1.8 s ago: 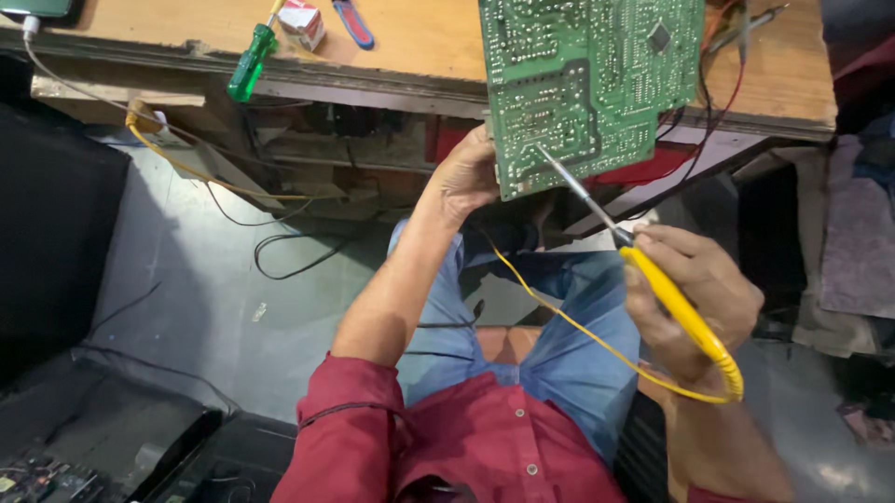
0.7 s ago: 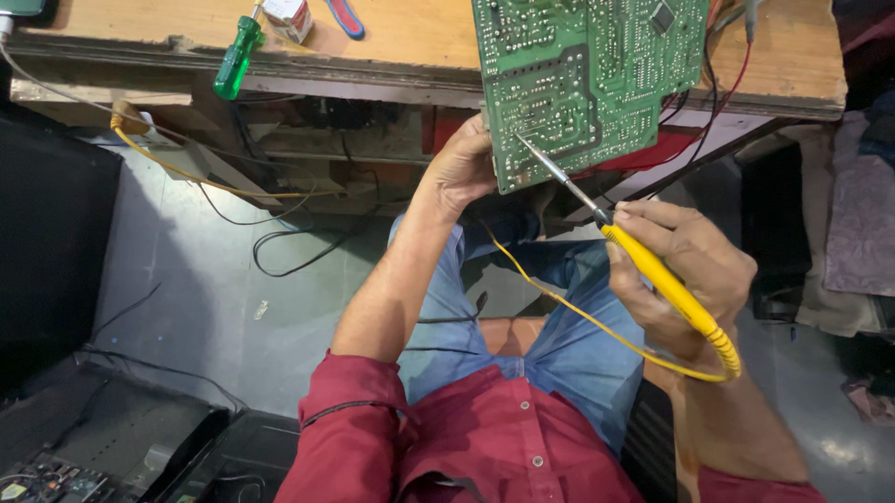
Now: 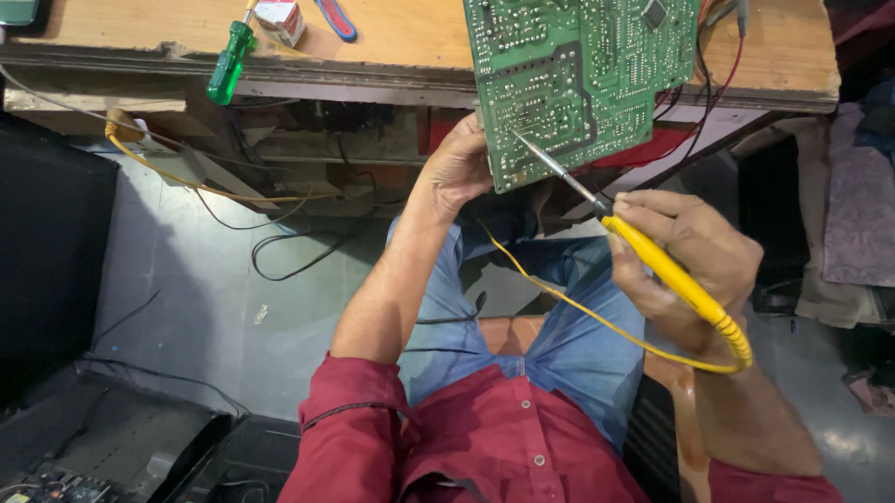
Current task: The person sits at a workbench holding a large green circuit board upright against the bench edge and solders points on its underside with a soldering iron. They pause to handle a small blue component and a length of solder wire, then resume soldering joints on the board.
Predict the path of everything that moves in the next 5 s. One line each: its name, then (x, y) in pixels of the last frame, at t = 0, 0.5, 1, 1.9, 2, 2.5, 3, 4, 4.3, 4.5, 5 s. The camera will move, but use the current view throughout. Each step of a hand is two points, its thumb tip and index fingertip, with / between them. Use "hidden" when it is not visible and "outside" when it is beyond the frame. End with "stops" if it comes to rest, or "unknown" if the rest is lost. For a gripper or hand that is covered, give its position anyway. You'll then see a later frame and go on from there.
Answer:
yellow soldering iron: (633, 239) (678, 176) (800, 166) (637, 257) (635, 255) (633, 254) (633, 253) (623, 253) (623, 254) (627, 249) (634, 242)
right hand: (616, 234)/(626, 205) (665, 178)/(660, 158) (830, 167)/(799, 158) (624, 245)/(633, 226) (621, 246)/(632, 227) (615, 244)/(629, 222) (611, 244)/(623, 220) (604, 243)/(616, 220) (602, 242)/(616, 221) (608, 240)/(620, 217) (612, 232)/(625, 211)

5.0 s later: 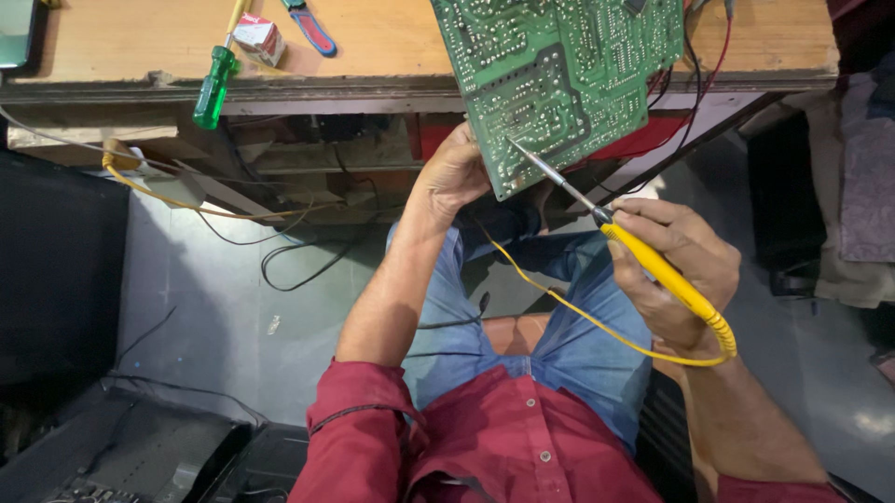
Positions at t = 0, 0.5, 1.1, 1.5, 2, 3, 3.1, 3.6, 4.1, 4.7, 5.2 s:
large green circuit board: (561, 59) (578, 69) (581, 79) (580, 79) (582, 79) (587, 79) (588, 79) (596, 83) stops
left hand: (494, 142)/(514, 120) (494, 138)/(520, 118) (500, 144)/(525, 122) (499, 144)/(524, 121) (499, 143)/(523, 123) (510, 151)/(529, 128) (510, 153)/(531, 130) (511, 153)/(530, 128) (506, 152)/(524, 128) (499, 149)/(521, 126) (497, 147)/(519, 120)
right hand: (609, 237)/(620, 216) (612, 246)/(619, 219) (610, 249)/(620, 227) (600, 246)/(614, 220) (601, 230)/(611, 201) (601, 240)/(612, 211) (601, 240)/(613, 211) (600, 244)/(611, 210) (610, 242)/(620, 215) (606, 240)/(618, 211) (611, 245)/(622, 221)

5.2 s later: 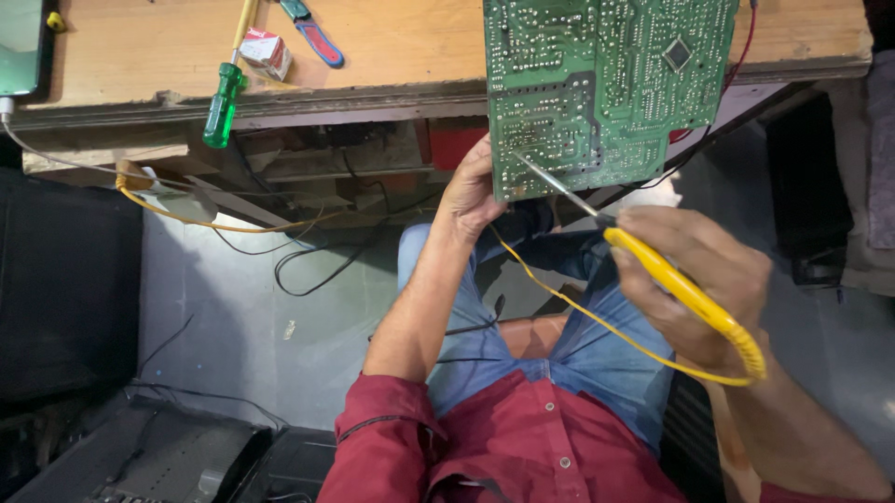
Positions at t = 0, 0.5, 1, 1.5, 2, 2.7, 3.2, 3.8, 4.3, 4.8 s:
large green circuit board: (603, 82) (596, 58) (586, 41) outside (560, 16) (570, 40) (567, 45) stops
yellow soldering iron: (640, 251) (712, 181) (667, 139) (644, 94) (644, 120) (566, 156) (538, 140) (536, 141) (528, 144) (528, 140)
small blue component: hidden hidden hidden (423, 117) (458, 138) (485, 162) (496, 168) (492, 170) (488, 167) (484, 165)
left hand: (500, 148)/(521, 119) (494, 133)/(513, 99) (468, 117)/(478, 110) (420, 123)/(423, 114) (455, 147)/(455, 136) (484, 171)/(482, 162) (491, 175)/(498, 161) (490, 178)/(492, 162) (491, 173)/(495, 167) (477, 165)/(492, 157)
right hand: (622, 251)/(633, 225) (655, 200)/(687, 174) (601, 163)/(647, 136) (582, 118)/(624, 96) (581, 143)/(623, 123) (533, 175)/(537, 170) (501, 167)/(506, 161) (499, 167)/(509, 163) (504, 167)/(502, 164) (489, 167)/(498, 159)

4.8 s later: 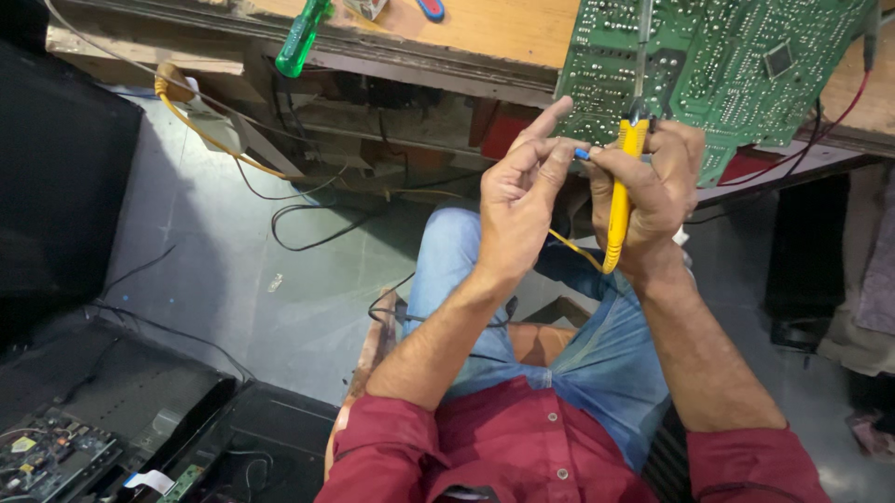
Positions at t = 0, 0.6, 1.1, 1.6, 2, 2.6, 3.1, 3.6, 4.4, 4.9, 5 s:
large green circuit board: (703, 50) (706, 50) (703, 50) (699, 52) (683, 52) (665, 34) (665, 40) (683, 49) (670, 53) stops
yellow soldering iron: (632, 138) (631, 137) (628, 137) (626, 140) outside outside outside (720, 184) (724, 184) (726, 182) (734, 184)
small blue component: (582, 154) (581, 153) (578, 153) (578, 153) outside outside outside stops
left hand: (565, 152)/(583, 147) (565, 153)/(584, 147) (564, 153)/(581, 147) (563, 156)/(579, 148) (539, 151)/(550, 132) (512, 137)/(526, 121) (508, 136)/(521, 116) (515, 132)/(527, 112) (496, 126)/(507, 106) (521, 113)/(541, 105) (535, 119)/(556, 110)
right hand: (579, 157)/(596, 151) (580, 156)/(599, 152) (578, 157)/(596, 151) (578, 159)/(594, 151) outside (870, 36)/outside (858, 146)/(867, 139) (635, 190)/(693, 177) (653, 176)/(698, 176) (665, 180)/(700, 177) (672, 184)/(705, 182)

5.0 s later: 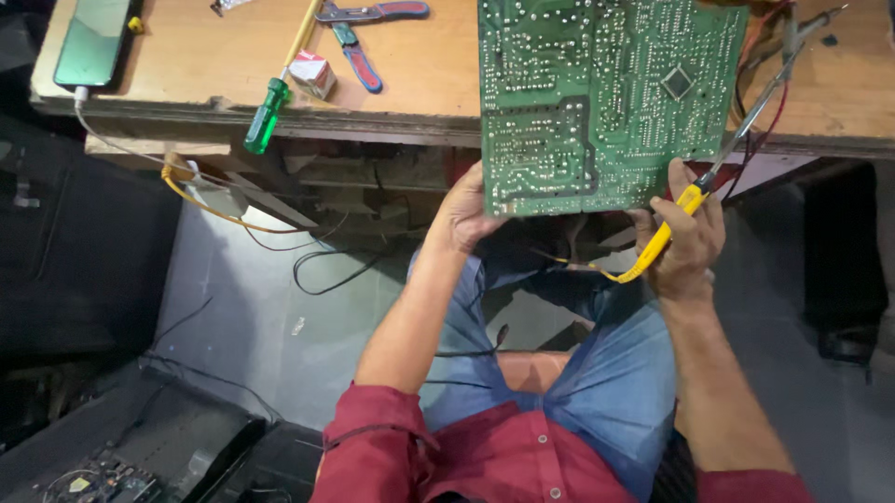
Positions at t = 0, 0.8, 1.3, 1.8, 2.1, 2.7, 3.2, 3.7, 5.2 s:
yellow soldering iron: (688, 201) (701, 213) (702, 212) (697, 208) (697, 205) (708, 204) (696, 307) (664, 300) (656, 281)
left hand: (501, 158)/(522, 147) (516, 160)/(535, 152) (519, 172)/(538, 159) (519, 171)/(536, 155) (515, 172)/(534, 156) (520, 173)/(537, 156) (524, 169)/(543, 158) (529, 173)/(546, 158) (527, 176)/(542, 159)
right hand: (631, 206)/(659, 201) (635, 216)/(673, 211) (636, 216)/(673, 212) (633, 213)/(668, 206) (634, 212)/(667, 205) (651, 214)/(681, 196) (688, 317)/(698, 281) (644, 304)/(668, 279) (635, 286)/(643, 254)

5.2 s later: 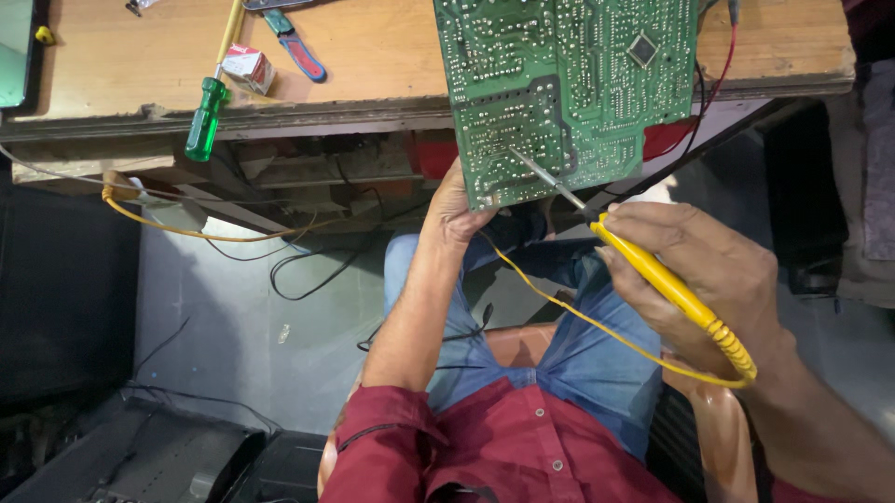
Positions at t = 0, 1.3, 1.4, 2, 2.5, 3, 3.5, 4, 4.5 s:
yellow soldering iron: (626, 247) (619, 250) (606, 257) (603, 257) (621, 243) (620, 247) stops
right hand: (606, 255)/(611, 221) (599, 259)/(604, 223) (588, 261)/(596, 230) (587, 259)/(589, 231) (600, 249)/(607, 215) (597, 254)/(605, 219) (598, 256)/(607, 225) (595, 259)/(603, 229) (591, 251)/(607, 222)

